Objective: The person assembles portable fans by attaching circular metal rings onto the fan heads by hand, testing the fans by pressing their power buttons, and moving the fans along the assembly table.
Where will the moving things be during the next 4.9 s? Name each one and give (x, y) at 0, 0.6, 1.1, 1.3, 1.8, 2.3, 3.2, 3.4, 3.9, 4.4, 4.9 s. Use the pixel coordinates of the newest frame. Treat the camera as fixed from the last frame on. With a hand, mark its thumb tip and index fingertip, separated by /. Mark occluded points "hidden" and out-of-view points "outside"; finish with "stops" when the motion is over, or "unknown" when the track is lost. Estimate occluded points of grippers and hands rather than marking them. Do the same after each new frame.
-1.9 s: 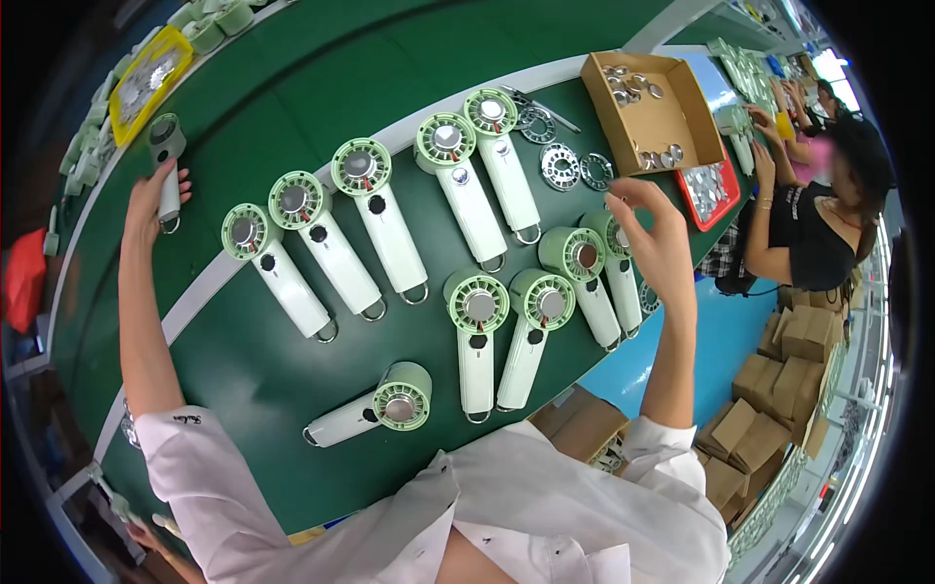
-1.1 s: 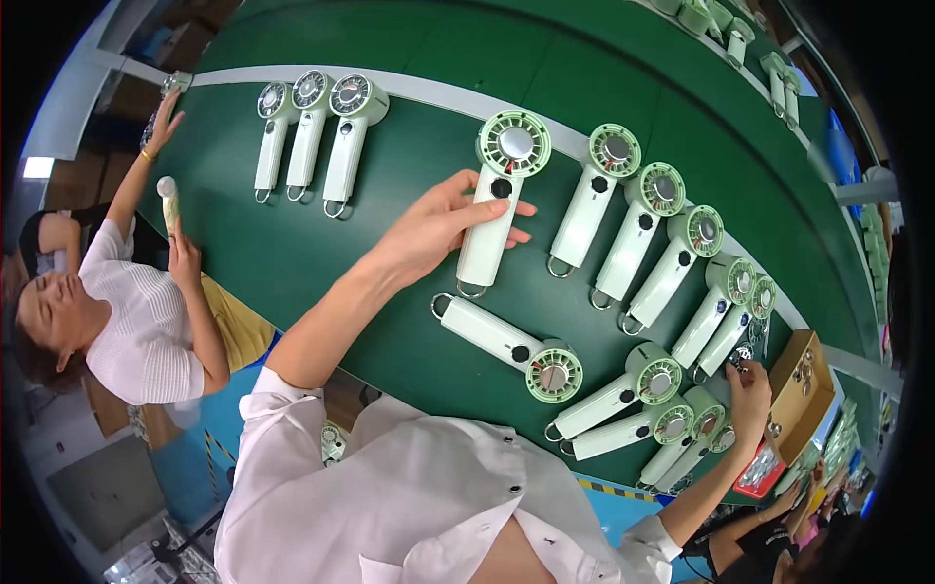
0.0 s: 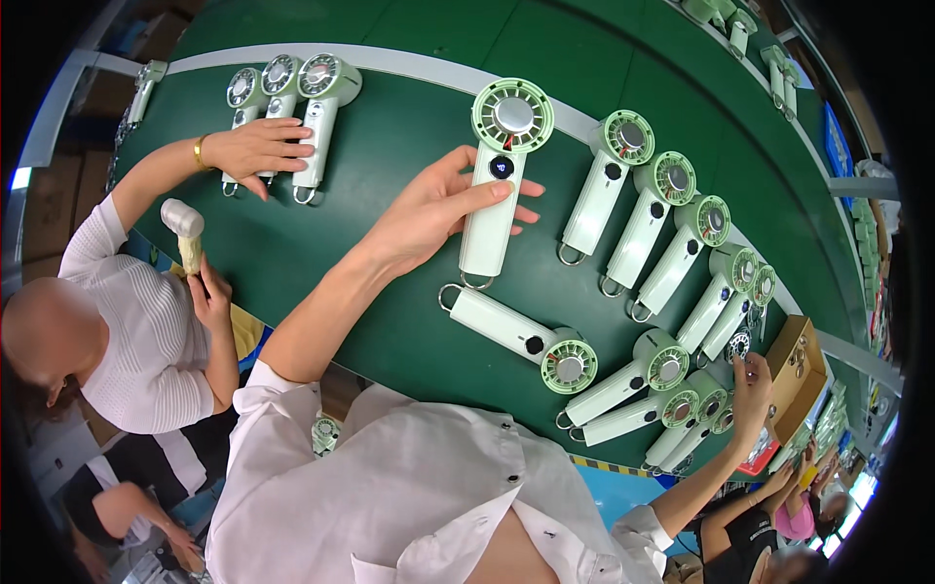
mint green handheld fan: (497, 184) (497, 176) (498, 177) (485, 175) (503, 171) (521, 176) (508, 152) (501, 156) stops
mint green handheld fan: (605, 187) (605, 187) (605, 187) (605, 187) (605, 187) (605, 187) (605, 187) (605, 187) (591, 169) (594, 273) (577, 303)
chrome spoked metal ring: (739, 346) (739, 346) (739, 346) (739, 346) (733, 336) (739, 341) (765, 362) (762, 352) (751, 354) (714, 345) (742, 319)
left hand: (509, 181)/(508, 173) (510, 176)/(505, 165) (515, 179)/(515, 162) (500, 176)/(505, 155) (521, 168)/(522, 155) (539, 174)/(532, 167) (539, 159)/(507, 126) (602, 192)/(566, 167) (607, 176)/(568, 154) (620, 284)/(590, 246) (603, 313)/(573, 279)
right hand: (740, 357)/(748, 357) (741, 360)/(748, 359) (741, 367)/(748, 366) (737, 361)/(746, 357) (735, 349)/(742, 348) (732, 346)/(738, 351) (771, 376)/(775, 363) (768, 368)/(777, 350) (758, 367)/(766, 348) (726, 340)/(739, 311) (741, 331)/(747, 298)

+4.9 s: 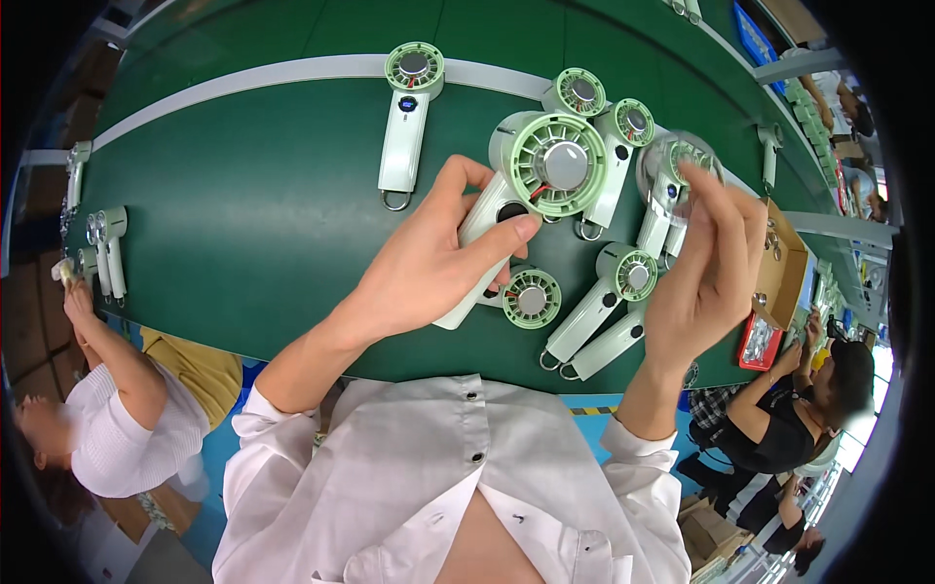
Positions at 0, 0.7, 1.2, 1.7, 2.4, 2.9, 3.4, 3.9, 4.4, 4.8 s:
mint green handheld fan: (504, 219) (486, 239) (504, 249) (489, 244) (499, 254) (501, 266) (495, 257) (467, 235) (360, 193) (205, 177)
chrome spoked metal ring: (679, 177) (592, 108) (584, 112) (616, 143) (564, 222) (554, 239) (557, 237) (517, 212) (374, 125) (189, 141)
left hand: (536, 223)/(500, 207) (520, 242)/(495, 208) (531, 256)/(496, 225) (521, 244)/(498, 225) (543, 265)/(507, 237) (546, 286)/(508, 247) (546, 266)/(510, 253) (490, 228)/(470, 235) (385, 173)/(377, 159) (212, 156)/(211, 170)
right hand: (688, 197)/(680, 161) (553, 218)/(606, 112) (558, 236)/(600, 117) (613, 202)/(642, 143) (592, 205)/(601, 162) (561, 216)/(556, 183) (547, 206)/(544, 152) (530, 255)/(526, 147) (591, 188)/(576, 139) (736, 236)/(726, 222)

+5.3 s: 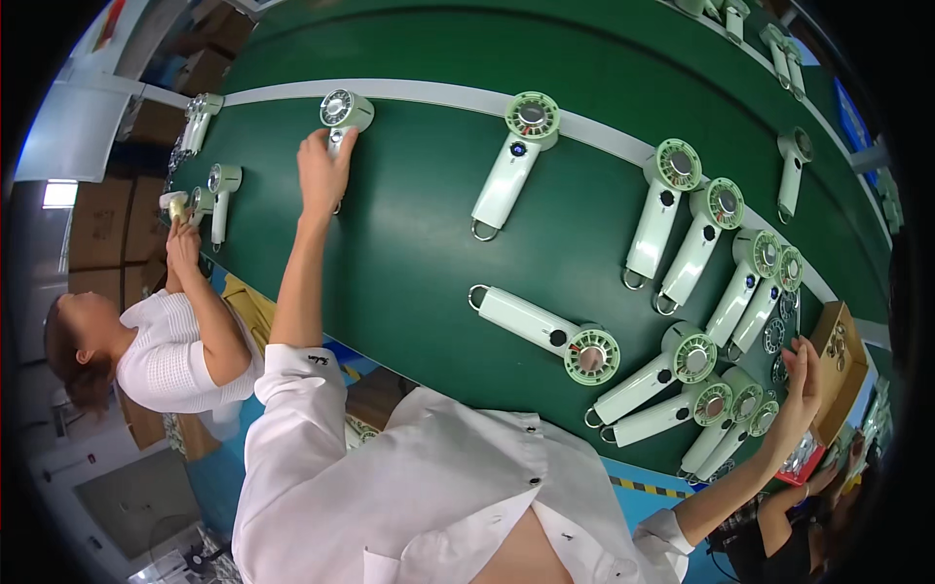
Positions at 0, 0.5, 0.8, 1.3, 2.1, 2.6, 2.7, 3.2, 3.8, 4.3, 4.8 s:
mint green handheld fan: (514, 164) (534, 163) (552, 166) (575, 220) (554, 267) (560, 276) (567, 277) (572, 287) (561, 290) (565, 301) (548, 291)
mint green handheld fan: (337, 147) (230, 219) stops
chrome spoked metal ring: (337, 108) (231, 187) stops
chrome spoked metal ring: (774, 336) (774, 336) (773, 336) (816, 342) (660, 215) (672, 201) (680, 204) (672, 213) (646, 270) (620, 273) (600, 279)
left hand: (357, 131)/(332, 130) (518, 149)/(486, 145) (514, 147)/(508, 153) (582, 221)/(586, 210) (588, 280)/(578, 268) (592, 292)/(579, 275) (596, 292)/(582, 274) (595, 294)/(586, 273) (607, 299)/(588, 284) (614, 320)/(588, 295) (599, 297)/(579, 288)
right hand: (804, 358)/(801, 342) (790, 371)/(793, 370) (759, 348)/(768, 341) (818, 357)/(821, 343) (648, 266)/(646, 199) (640, 264)/(678, 164) (636, 266)/(685, 165) (618, 272)/(688, 178) (670, 252)/(687, 212) (639, 255)/(649, 223) (610, 259)/(627, 222)

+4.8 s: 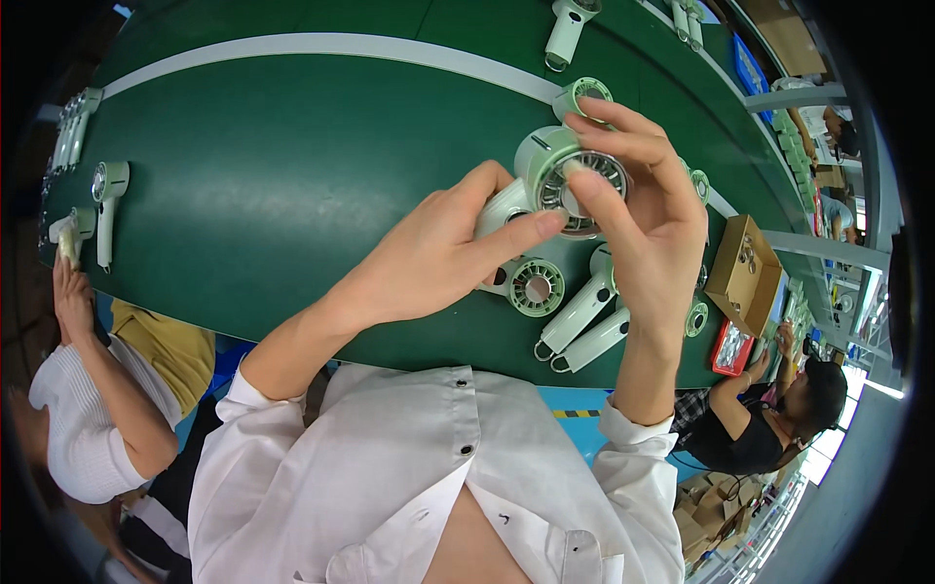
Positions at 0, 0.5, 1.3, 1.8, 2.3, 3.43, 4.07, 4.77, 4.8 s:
mint green handheld fan: (510, 219) (510, 236) (521, 229) (524, 227) (506, 206) (488, 221) (289, 141) (323, 150) (344, 155)
chrome spoked metal ring: (583, 193) (580, 212) (596, 218) (600, 216) (574, 182) (555, 204) (325, 76) (392, 113) (411, 123)
left hand: (563, 218)/(519, 218) (573, 245)/(522, 241) (563, 237)/(526, 238) (568, 238)/(520, 242) (543, 205)/(504, 217) (521, 231)/(484, 199) (370, 121)/(356, 136) (380, 136)/(351, 159) (407, 148)/(365, 165)
right hand: (570, 178)/(585, 141) (584, 175)/(593, 165) (589, 178)/(607, 172) (588, 169)/(601, 164) (598, 160)/(596, 100) (561, 186)/(543, 119) (636, 154)/(615, 133) (522, 136)/(537, 59) (492, 128)/(502, 48)

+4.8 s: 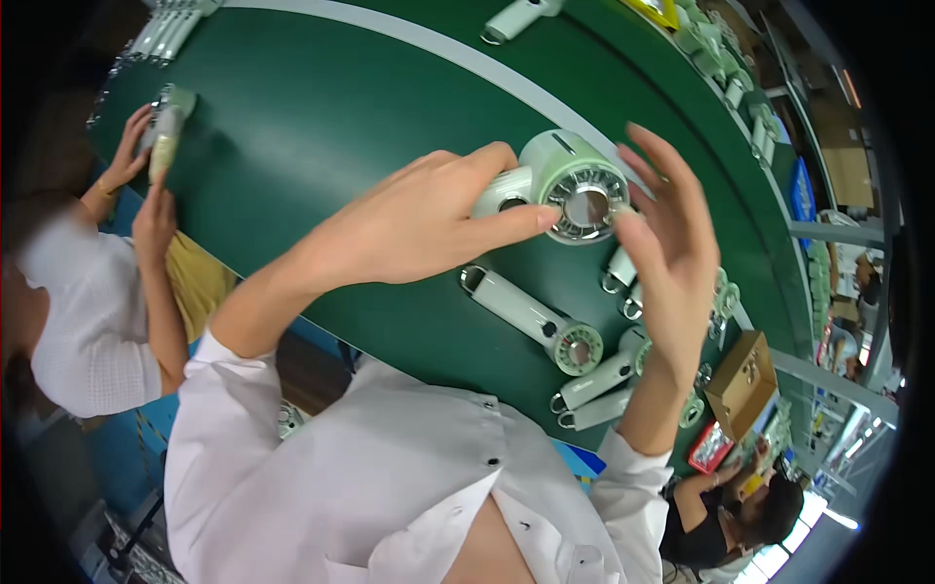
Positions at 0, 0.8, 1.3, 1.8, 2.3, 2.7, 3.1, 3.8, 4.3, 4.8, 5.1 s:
mint green handheld fan: (508, 197) (489, 166) (318, 80) (330, 80) (344, 79) stops
mint green handheld fan: (522, 16) (522, 16) (522, 16) outside (677, 129) (701, 241) (674, 224) (664, 218) (666, 224) (649, 217) (637, 210)
chrome spoked metal ring: (586, 206) (547, 179) (331, 38) (342, 37) (354, 37) stops
left hand: (545, 208)/(487, 198) (505, 161)/(456, 166) (314, 48)/(298, 61) outside (533, 36)/(535, 51) (578, 162)/(574, 159) (587, 176)/(583, 172) (561, 158)/(558, 157) (573, 163)/(573, 158) (565, 146)/(560, 140) (592, 184)/(590, 170)
right hand: (617, 221)/(645, 153) (601, 183)/(594, 147) (712, 324)/(704, 310) (701, 441)/(700, 434) (690, 353)/(701, 343) (666, 339)/(689, 321) (664, 342)/(689, 325) (675, 340)/(702, 331) (718, 380)/(737, 379) (657, 455)/(665, 459) (643, 465)/(644, 465)

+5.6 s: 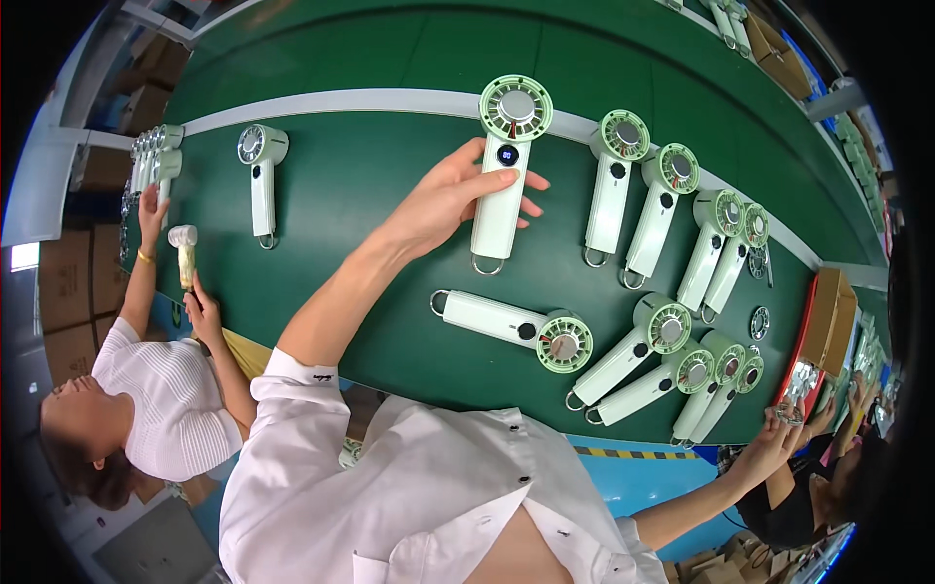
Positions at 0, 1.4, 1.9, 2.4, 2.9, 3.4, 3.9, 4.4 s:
mint green handheld fan: (504, 171) (525, 174) (525, 165) (488, 155) (505, 162) stops
mint green handheld fan: (614, 185) (614, 185) (614, 185) (614, 185) (614, 185) (604, 213) (550, 295) (534, 299)
chrome spoked metal ring: (787, 418) (789, 375) (798, 379) (765, 357) (750, 319) (787, 315) (632, 215) (539, 226)
left hand: (517, 170)/(525, 150) (537, 167)/(541, 162) (550, 167)/(533, 158) (518, 153)/(481, 137) (626, 185)/(574, 164) (641, 222)/(600, 193) (581, 308)/(548, 278) (557, 318)/(525, 283)
right hand: (787, 418)/(799, 402) (782, 386)/(784, 360) (773, 394)/(777, 359) (741, 339)/(748, 305) (730, 310)/(741, 287) (755, 307)/(765, 276) (597, 279)/(656, 196) (562, 294)/(599, 198)

